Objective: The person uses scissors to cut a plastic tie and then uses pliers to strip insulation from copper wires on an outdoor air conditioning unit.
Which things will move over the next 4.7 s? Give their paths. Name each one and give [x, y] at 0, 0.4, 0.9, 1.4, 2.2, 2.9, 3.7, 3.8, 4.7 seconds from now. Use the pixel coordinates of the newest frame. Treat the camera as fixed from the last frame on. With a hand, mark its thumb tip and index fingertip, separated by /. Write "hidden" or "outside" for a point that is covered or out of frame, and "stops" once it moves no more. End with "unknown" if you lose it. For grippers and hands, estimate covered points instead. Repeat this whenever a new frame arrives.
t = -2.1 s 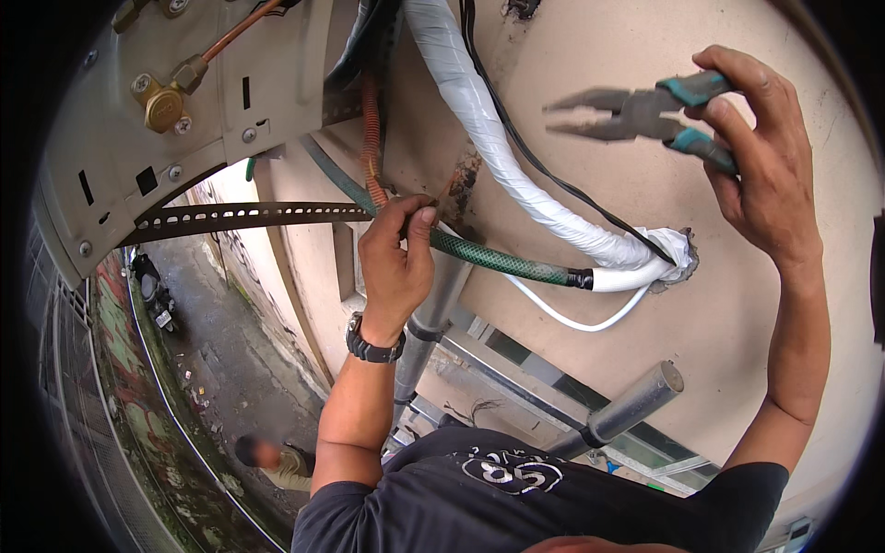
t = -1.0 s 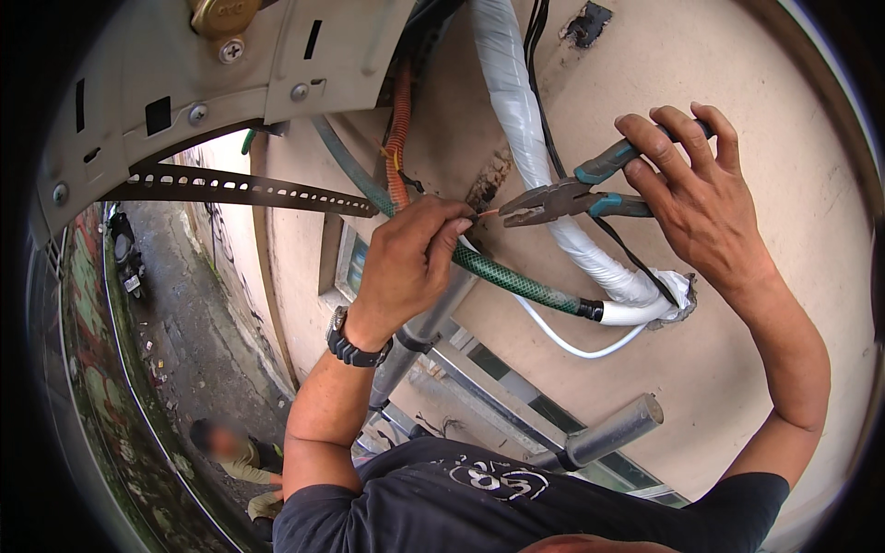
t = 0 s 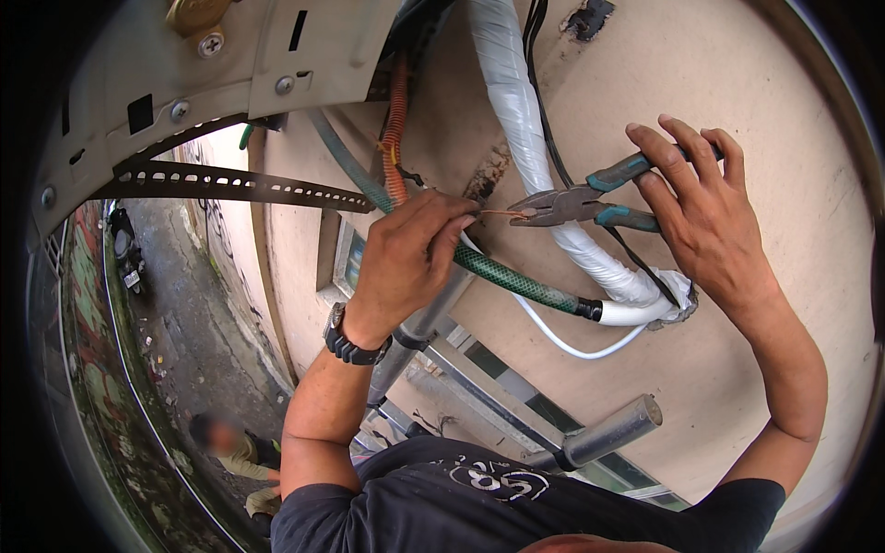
pliers with teal and grey handles: [582, 205] [582, 201] [580, 204] [580, 231] [592, 226] [632, 179] [565, 173] [565, 175] [580, 228]
black wire with bare copper end: [484, 212] [482, 209] [483, 210] [474, 225] [487, 219] [481, 192] [483, 192] [483, 192] [482, 218]
left hand: [461, 220]/[470, 206] [464, 220]/[468, 206] [466, 220]/[469, 207] [454, 225]/[454, 219] [455, 224]/[466, 211] [456, 208]/[461, 197] [462, 207]/[461, 200] [462, 208]/[462, 199] [458, 217]/[457, 215]
right hand: [651, 195]/[656, 184] [647, 191]/[653, 187] [649, 203]/[660, 197] [648, 274]/[651, 252] [674, 251]/[669, 260] [713, 207]/[683, 174] [660, 189]/[625, 157] [655, 185]/[628, 159] [675, 277]/[646, 265]

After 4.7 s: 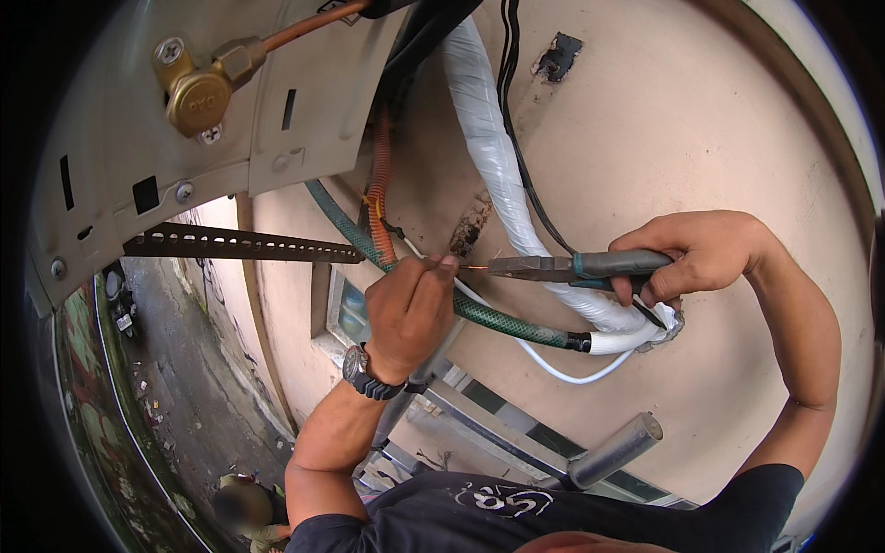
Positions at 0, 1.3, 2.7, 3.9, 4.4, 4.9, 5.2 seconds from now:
pliers with teal and grey handles: [564, 268] [546, 218] [580, 215] [569, 231] [579, 281] [579, 241] [568, 247]
black wire with bare copper end: [470, 267] [468, 240] [469, 243] [476, 249] [476, 268] [481, 255] [477, 261]
left hand: [447, 267]/[447, 266] [454, 252]/[455, 248] [446, 261]/[442, 257] [462, 260]/[453, 259] [454, 265]/[454, 261] [452, 258]/[459, 247] [448, 263]/[454, 253]
right hand: [657, 303]/[629, 295] [622, 204]/[600, 188] [670, 215]/[630, 189] [634, 238]/[638, 223] [670, 307]/[643, 305] [648, 235]/[631, 206] [634, 242]/[621, 212]

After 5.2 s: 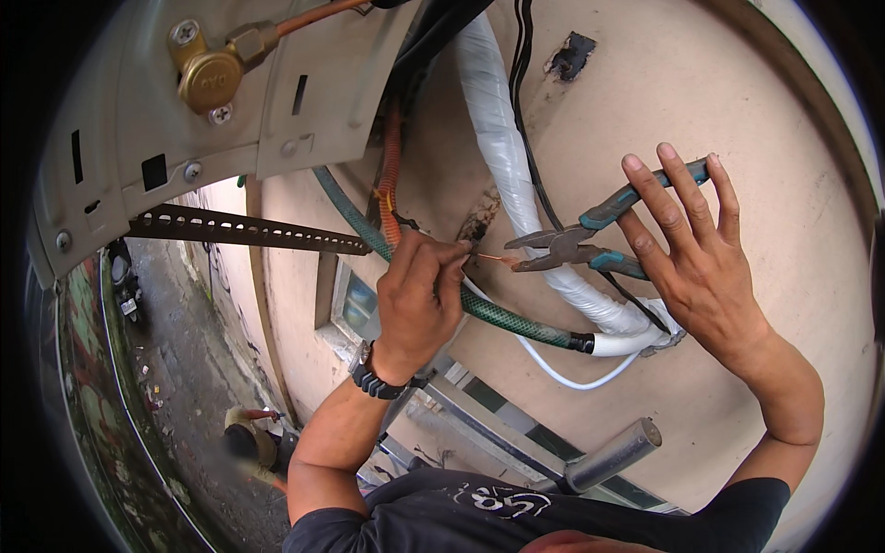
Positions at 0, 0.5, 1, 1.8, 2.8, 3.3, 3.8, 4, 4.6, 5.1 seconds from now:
pliers with teal and grey handles: [574, 246] [571, 243] [580, 238] [587, 269] [570, 235] [565, 242] [573, 242] [574, 243] [574, 238] [578, 267]
right hand: [640, 243]/[628, 213] [637, 245]/[632, 217] [641, 245]/[645, 232] [670, 315]/[642, 300] [640, 244]/[646, 247] [637, 242]/[645, 246] [648, 234]/[655, 241] [648, 235]/[653, 240] [646, 232]/[652, 237] [640, 302]/[645, 286]

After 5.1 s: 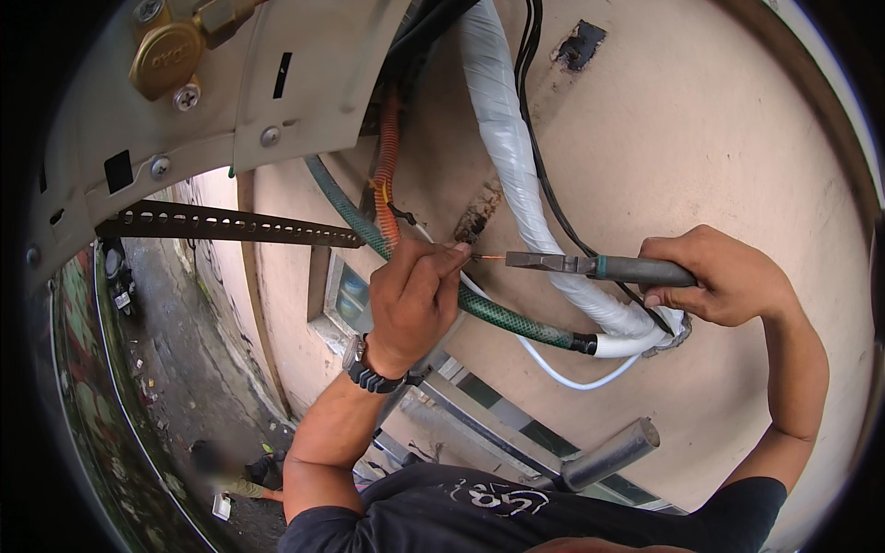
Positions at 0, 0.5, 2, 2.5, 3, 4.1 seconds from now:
pliers with teal and grey handles: [585, 265] [602, 200] [566, 206] [577, 217] [606, 279] [566, 215]
black wire with bare copper end: [483, 257] [471, 232] [471, 235] [475, 239] [469, 255] [470, 239]
left hand: [453, 257]/[457, 250] [451, 246]/[447, 236] [452, 246]/[455, 235] [457, 249]/[453, 243] [439, 253]/[436, 249] [451, 249]/[447, 242]
right hand: [649, 304]/[654, 288] [667, 233]/[678, 222] [642, 183]/[652, 195] [649, 210]/[654, 201] [677, 309]/[674, 290] [645, 211]/[654, 211]

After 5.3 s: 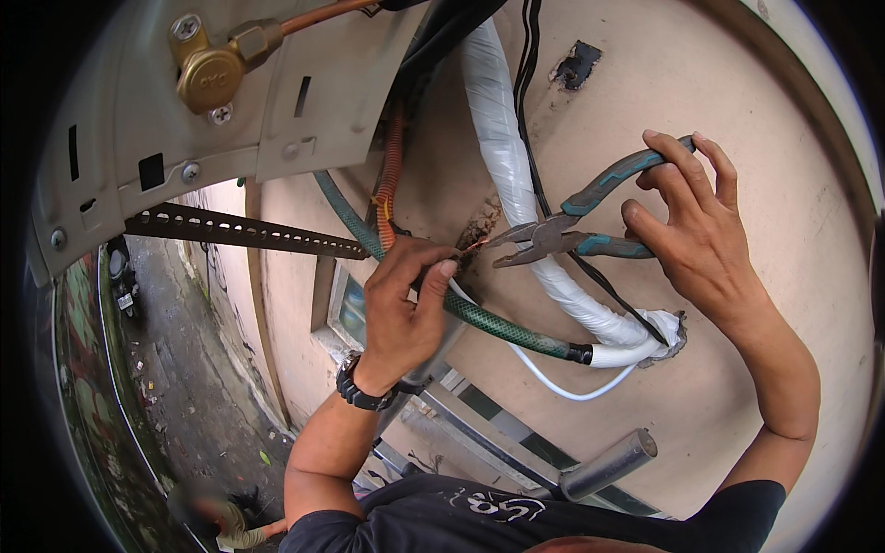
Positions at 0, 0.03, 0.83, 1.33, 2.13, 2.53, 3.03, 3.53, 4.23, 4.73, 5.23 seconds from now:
pliers with teal and grey handles: [557, 235] [555, 228] [553, 214] [558, 219] [560, 215] [574, 233] [599, 237] [568, 204] [559, 224] [561, 220] [573, 267]
black wire with bare copper end: [470, 249] [468, 248] [467, 249] [468, 249] [470, 248] [476, 256] [465, 248] [470, 245] [472, 252] [470, 254] [473, 273]
right hand: [637, 223]/[646, 223] [637, 220]/[645, 219] [632, 185]/[633, 191] [638, 190]/[627, 191] [637, 190]/[640, 195] [641, 234]/[654, 225] [653, 282]/[662, 265] [649, 196]/[645, 187] [639, 191]/[637, 199] [640, 195]/[640, 198] [642, 296]/[657, 276]

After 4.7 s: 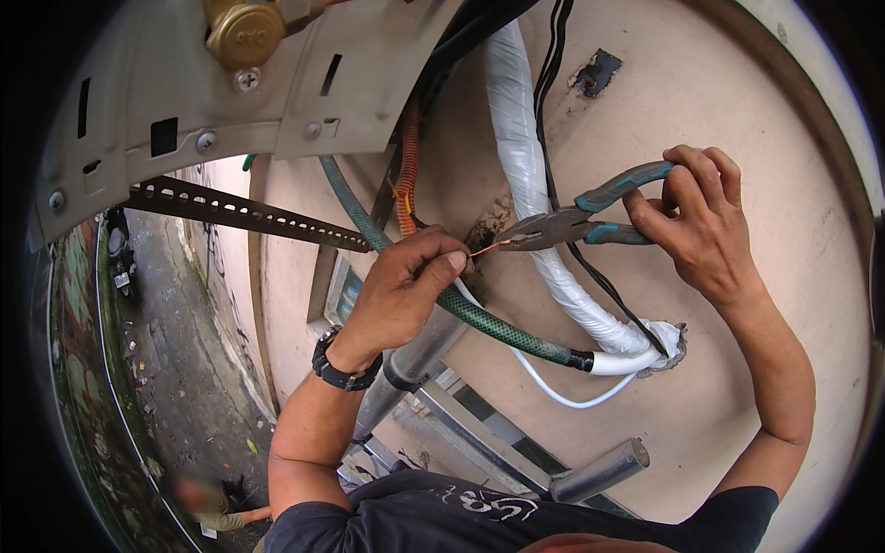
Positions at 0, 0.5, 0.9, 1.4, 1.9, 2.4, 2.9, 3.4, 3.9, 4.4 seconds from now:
pliers with teal and grey handles: [570, 225] [579, 273] [595, 229] [570, 221] [565, 225] [573, 228] [611, 253] [570, 227] [563, 226] [572, 231]
black wire with bare copper end: [477, 253] [479, 273] [478, 250] stops
right hand: [649, 206]/[650, 208] [647, 306]/[662, 287] [655, 265]/[664, 248] [657, 202]/[636, 186] [645, 202]/[641, 196] [647, 223]/[655, 217] [662, 287]/[667, 271] [657, 218]/[652, 207] [650, 197]/[645, 194] [648, 217]/[661, 213]

